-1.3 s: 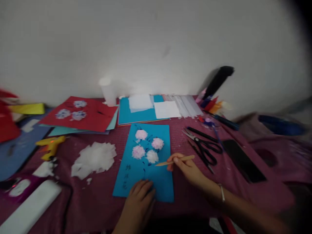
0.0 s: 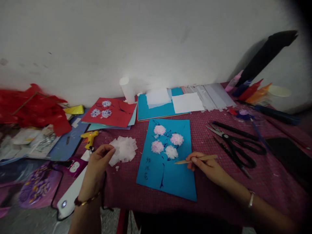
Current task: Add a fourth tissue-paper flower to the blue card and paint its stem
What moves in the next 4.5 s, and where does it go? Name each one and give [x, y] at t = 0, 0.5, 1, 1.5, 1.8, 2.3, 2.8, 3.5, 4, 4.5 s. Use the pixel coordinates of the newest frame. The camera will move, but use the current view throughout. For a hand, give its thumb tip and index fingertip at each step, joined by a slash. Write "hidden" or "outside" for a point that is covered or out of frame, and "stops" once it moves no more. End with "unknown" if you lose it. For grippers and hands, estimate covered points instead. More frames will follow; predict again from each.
wooden stick tool: [196, 160] [199, 158] [189, 173] [186, 169] [204, 156] [193, 158] [191, 152] [192, 152] [192, 151] [194, 156]
small white tissue square: [113, 151] [129, 160] [174, 165] [175, 174] [154, 175] [154, 172] [156, 171] [166, 153] [172, 160] [172, 158]
left hand: [114, 149]/[113, 151] [132, 161]/[128, 156] [172, 176]/[174, 157] [178, 175]/[173, 171] [155, 173]/[150, 178] [153, 171]/[152, 174] [155, 173]/[153, 175] [165, 151]/[166, 151] [169, 160]/[170, 159] [169, 157]/[170, 157]
right hand: [191, 158]/[186, 161] [195, 156]/[188, 159] [177, 181]/[181, 174] [180, 176]/[180, 171] [193, 157]/[187, 156] [188, 160]/[185, 160] [185, 154]/[182, 158] [187, 152]/[183, 154] [187, 152]/[184, 153] [189, 156]/[185, 158]

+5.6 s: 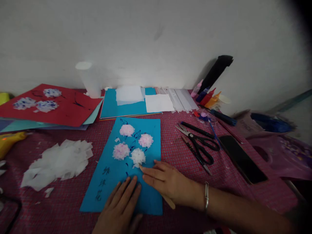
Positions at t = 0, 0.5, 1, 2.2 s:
wooden stick tool: [157, 187] [156, 186] [158, 183] [165, 158]
right hand: [153, 192]/[142, 179] [152, 189]/[142, 176] [152, 189]/[144, 176] [161, 154]/[157, 162]

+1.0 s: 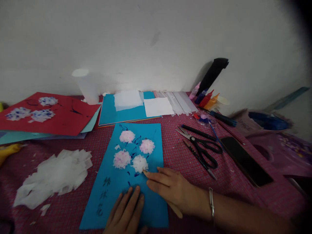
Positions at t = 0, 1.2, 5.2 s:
wooden stick tool: [162, 194] [165, 163] [170, 150]
left hand: [141, 220]/[143, 198] [80, 193]/[87, 171] unknown
right hand: [157, 200]/[147, 187] [164, 162]/[160, 170] [224, 150]/[218, 151]

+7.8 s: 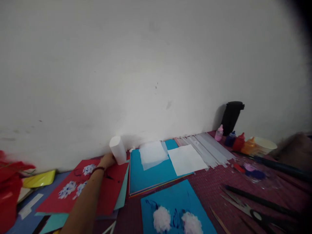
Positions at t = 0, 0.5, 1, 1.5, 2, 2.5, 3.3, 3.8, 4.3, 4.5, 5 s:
crumpled white tissue wad: hidden [145, 198] outside hidden outside outside outside outside outside outside outside

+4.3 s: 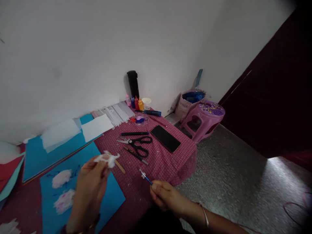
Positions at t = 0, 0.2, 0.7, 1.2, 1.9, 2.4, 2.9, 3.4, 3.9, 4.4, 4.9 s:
blue paintbrush: [148, 180] [149, 179] [144, 174] [143, 178] [142, 182] [141, 183] [144, 177] [143, 179] [141, 179] [147, 164] [141, 171]
crumpled white tissue wad: [108, 159] [129, 169] [133, 169] [136, 168] [137, 171] [133, 170] [135, 168] [136, 174] [134, 175] [135, 177] [130, 175]
left hand: [108, 161]/[103, 162] [131, 164]/[128, 167] [133, 170]/[130, 167] [132, 170]/[129, 168] [139, 171]/[136, 174] [136, 169]/[129, 180] [134, 169]/[132, 172] [134, 176]/[133, 179] [133, 176]/[131, 182] [135, 176]/[134, 181] [131, 173]/[132, 176]
right hand: [153, 185]/[155, 200] [151, 183]/[151, 195] [146, 178]/[144, 189] [144, 182]/[142, 194] [141, 185]/[142, 193] [142, 183]/[138, 195] [144, 180]/[141, 186] [145, 183]/[141, 189] [144, 184]/[140, 190] [139, 171]/[139, 171] [134, 176]/[134, 177]

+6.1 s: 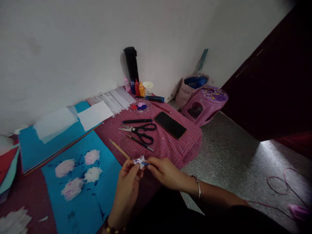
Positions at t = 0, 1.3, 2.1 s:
blue paintbrush: [145, 164] [146, 167] [153, 143]
crumpled white tissue wad: [140, 162] [123, 154] [122, 168]
left hand: [141, 163]/[137, 165] [127, 156]/[122, 158] [127, 167]/[123, 164]
right hand: [148, 167]/[145, 170] [150, 172]/[154, 180] [150, 151]/[145, 147]

